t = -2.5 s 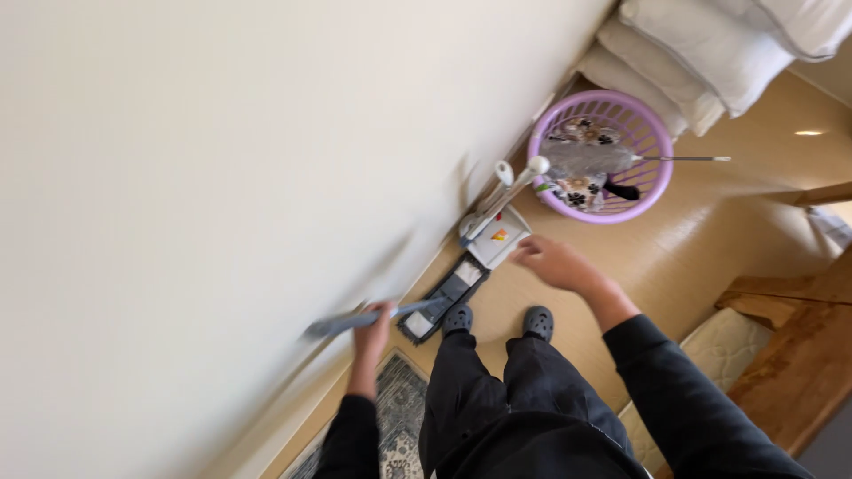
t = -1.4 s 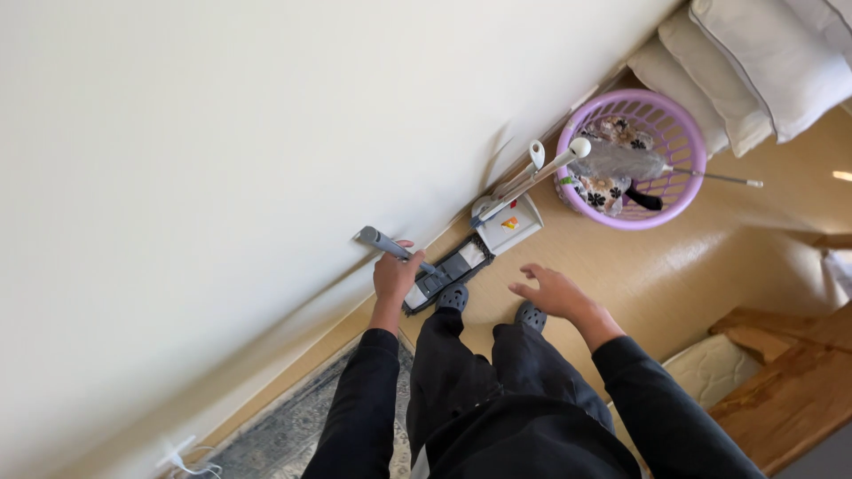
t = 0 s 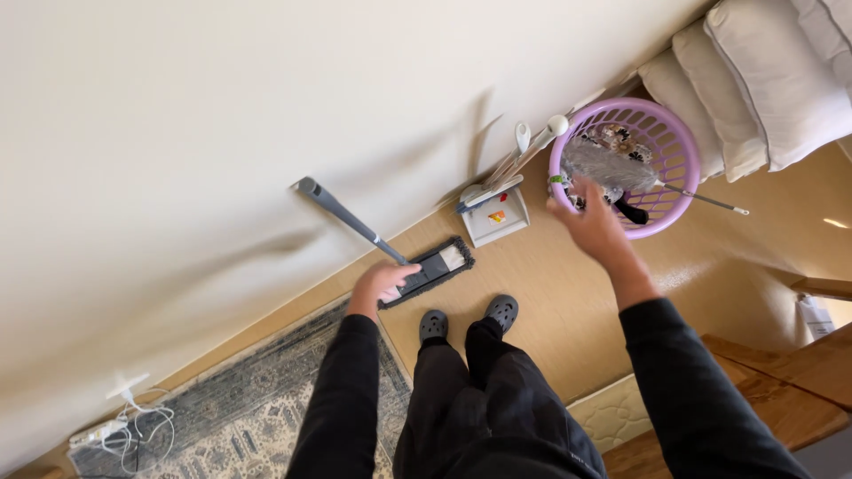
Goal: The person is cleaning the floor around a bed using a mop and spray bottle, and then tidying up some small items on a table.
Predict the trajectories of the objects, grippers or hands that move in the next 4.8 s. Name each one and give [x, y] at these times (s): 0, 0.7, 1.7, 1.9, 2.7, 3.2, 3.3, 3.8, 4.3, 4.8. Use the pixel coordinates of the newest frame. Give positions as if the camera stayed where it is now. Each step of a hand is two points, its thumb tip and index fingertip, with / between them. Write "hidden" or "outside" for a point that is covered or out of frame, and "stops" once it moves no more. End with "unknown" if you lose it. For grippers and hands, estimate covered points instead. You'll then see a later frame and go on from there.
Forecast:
broom with pale pink handle: [516, 162] [538, 155] [566, 333] [530, 293] [609, 330] [582, 305] [580, 291] [624, 320] [507, 221] [552, 213]
white long-handled dustpan: [494, 213] [525, 184] [528, 195] [528, 193] [538, 219] [547, 238] [551, 244] [524, 291] [511, 315] [523, 302]
left hand: [420, 266]/[397, 275] [523, 148]/[511, 141] [533, 163]/[528, 162] [537, 168]/[531, 166] [501, 194]/[503, 202] [549, 232]/[545, 237] [543, 233]/[540, 236] [467, 325]/[472, 326] [504, 380]/[510, 373] [552, 377]/[557, 374]
right hand: [551, 205]/[580, 175] [532, 143]/[536, 143] [546, 368]/[544, 369] [515, 310]/[511, 316] [638, 410]/[633, 399] [631, 371]/[626, 376] [660, 388]/[652, 378] [719, 414]/[702, 383] [575, 241]/[570, 234] [634, 208]/[623, 202]

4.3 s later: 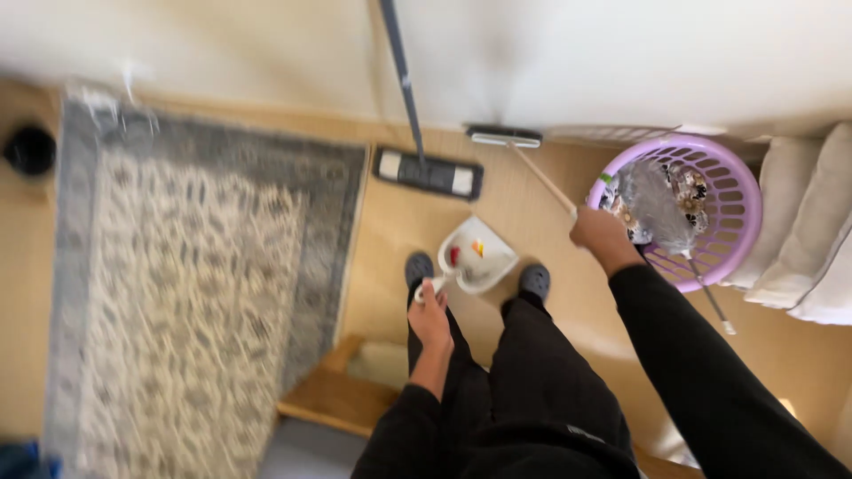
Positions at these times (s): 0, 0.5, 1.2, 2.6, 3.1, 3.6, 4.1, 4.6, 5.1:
broom with pale pink handle: [541, 174] [585, 197] [594, 225] [572, 323] [554, 351] [494, 360] [609, 397] [625, 437] [564, 433]
white long-handled dustpan: [475, 255] [496, 253] [495, 271] [430, 283] [430, 282] [430, 281] [514, 293] [582, 270] [577, 279]
left hand: [425, 289]/[434, 289] [465, 316]/[471, 319] [485, 326]/[478, 337] [393, 316]/[385, 318] [374, 316]/[365, 317] [393, 313]/[373, 316] [481, 292]/[454, 282] [555, 252]/[536, 231] [555, 246]/[546, 221]
right hand: [582, 227]/[583, 221] [659, 235]/[654, 225] [659, 282]/[661, 277] [561, 386]/[561, 398] [599, 433]/[594, 425] [549, 426]/[546, 436] [595, 462]/[593, 471] outside [523, 416]/[514, 422]

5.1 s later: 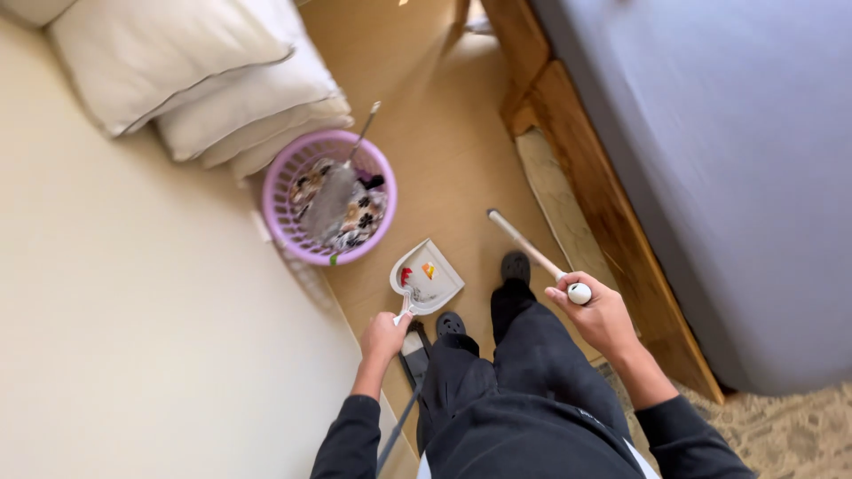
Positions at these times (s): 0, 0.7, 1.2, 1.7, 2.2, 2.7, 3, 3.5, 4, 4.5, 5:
broom with pale pink handle: [538, 255] [662, 415] [746, 462] [680, 448] [679, 448] [681, 443] [676, 442] [680, 449] [685, 456] [682, 454] [687, 464]
white long-handled dustpan: [425, 278] [548, 340] [582, 355] [577, 345] [580, 342] [575, 335] [571, 334] [568, 336] [568, 337] [578, 338] [592, 336]
left hand: [412, 316]/[399, 330] [534, 358]/[525, 350] [561, 395]/[557, 374] [556, 394]/[556, 389] [555, 370]/[552, 385] [551, 360]/[548, 371] [554, 359]/[548, 368] [548, 364]/[541, 379] [547, 371]/[541, 385] [557, 385]/[547, 389] [558, 370]/[554, 385]
right hand: [548, 299]/[558, 296] [696, 463]/[690, 453] outside [656, 465]/[654, 460] [651, 477]/[651, 462] [657, 478]/[652, 463] outside/[644, 467] outside/[646, 471] outside/[653, 472] outside/[656, 465] outside

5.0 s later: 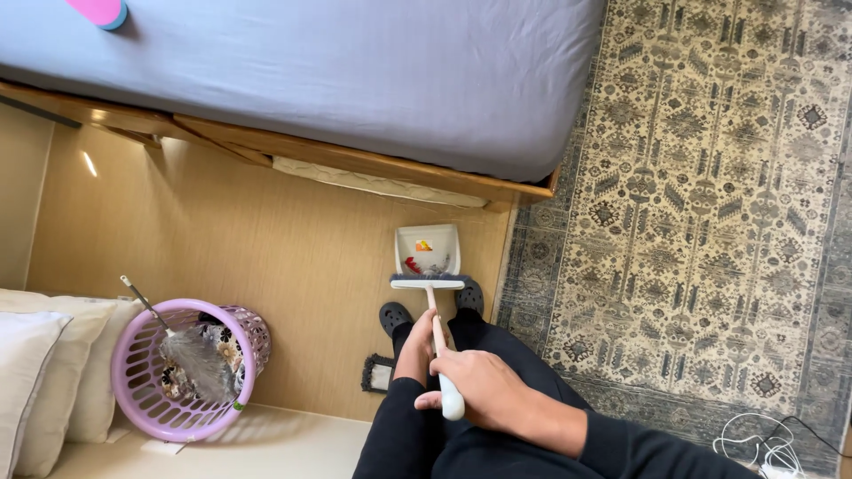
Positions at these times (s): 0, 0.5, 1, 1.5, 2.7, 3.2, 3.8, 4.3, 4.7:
broom with pale pink handle: [438, 335] [440, 330] [440, 337] [437, 354] [292, 407] outside outside outside outside
white long-handled dustpan: [427, 255] [433, 276] [427, 282] [424, 276] [337, 328] [236, 427] [228, 466] outside outside
left hand: [432, 305]/[441, 318] [441, 322]/[446, 318] [433, 316]/[452, 324] [427, 317]/[439, 323] [364, 363]/[371, 353] [258, 441]/[261, 436] outside outside outside
right hand: [421, 404]/[438, 371] [420, 371]/[437, 355] [426, 369]/[435, 355] [420, 397]/[440, 389] [285, 435]/[308, 414] outside outside outside outside

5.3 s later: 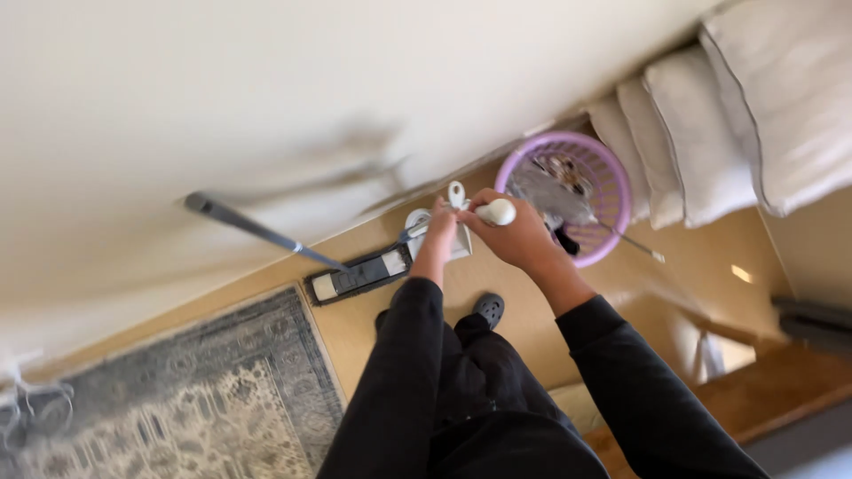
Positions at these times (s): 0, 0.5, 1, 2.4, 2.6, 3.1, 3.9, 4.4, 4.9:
broom with pale pink handle: [459, 217] [474, 213] [446, 215] [447, 216] [451, 222] [462, 206] [468, 203] [470, 206] [480, 199]
white long-handled dustpan: [442, 236] [435, 249] [437, 267] [452, 283] [454, 278] [458, 263] [459, 256] [463, 256] [468, 258]
left hand: [460, 207]/[454, 201] [494, 224]/[469, 207] [482, 175]/[472, 182] [466, 186]/[456, 176] [468, 190]/[456, 180] [496, 170]/[492, 175] [496, 183]/[489, 181] [485, 196]/[470, 187] [496, 190]/[483, 188]
right hand: [460, 221]/[470, 214] [466, 215]/[472, 211] [470, 192]/[458, 193] [543, 197]/[527, 195] [483, 208]/[467, 204] [466, 191]/[454, 183] [452, 180]/[448, 181] [462, 198]/[462, 186] [455, 189]/[462, 182]

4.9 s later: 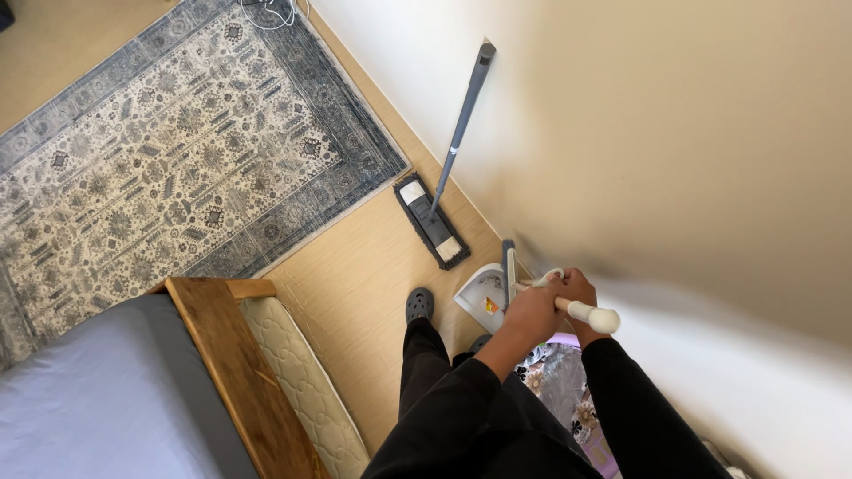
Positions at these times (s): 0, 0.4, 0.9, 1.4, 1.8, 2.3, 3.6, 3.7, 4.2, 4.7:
broom with pale pink handle: [546, 298] [541, 287] [555, 283] [570, 285] [573, 283] [557, 259] [547, 241] [547, 233] stops
white long-handled dustpan: [486, 297] [489, 283] [491, 285] [497, 288] [497, 282] [491, 273] [494, 264] stops
left hand: [563, 304]/[560, 292] [551, 297]/[550, 281] [564, 293]/[556, 273] [591, 309]/[585, 276] [590, 294]/[587, 281] [576, 272]/[575, 252] [546, 285]/[535, 239] [518, 293]/[509, 249] [484, 304]/[506, 285] [469, 406]/[506, 408]
right hand: [549, 273]/[557, 279] [552, 272]/[557, 273] [553, 303]/[555, 284] [533, 326]/[540, 299] [554, 301]/[551, 283] [540, 272]/[542, 258] [542, 287]/[544, 265] [531, 281]/[552, 271] [515, 377]/[522, 384] [395, 421]/[391, 423]

